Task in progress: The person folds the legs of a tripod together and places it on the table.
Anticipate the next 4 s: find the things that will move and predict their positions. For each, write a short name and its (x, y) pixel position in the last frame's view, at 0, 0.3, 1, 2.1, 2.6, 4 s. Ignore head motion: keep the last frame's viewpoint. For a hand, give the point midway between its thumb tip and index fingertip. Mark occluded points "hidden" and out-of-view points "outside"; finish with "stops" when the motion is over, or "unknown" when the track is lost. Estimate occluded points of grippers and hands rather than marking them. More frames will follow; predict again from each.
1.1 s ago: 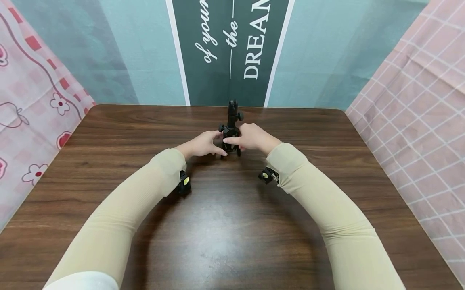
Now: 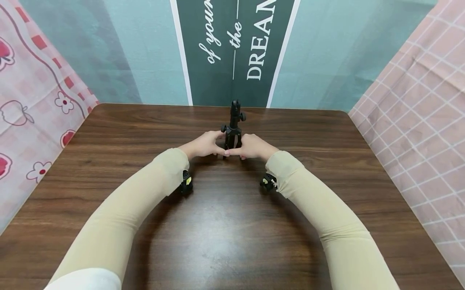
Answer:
left hand: (235, 144) (235, 144) (234, 143) (218, 136) (215, 132) (215, 133)
right hand: (235, 153) (236, 142) (235, 106) (262, 108) (264, 112) (263, 135)

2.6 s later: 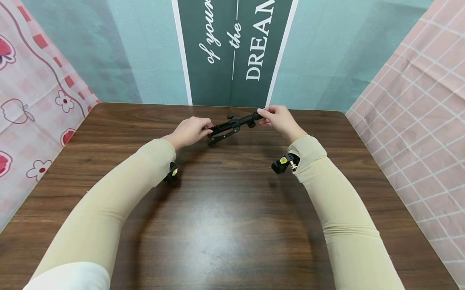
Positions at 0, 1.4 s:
right hand: (263, 111) (262, 134)

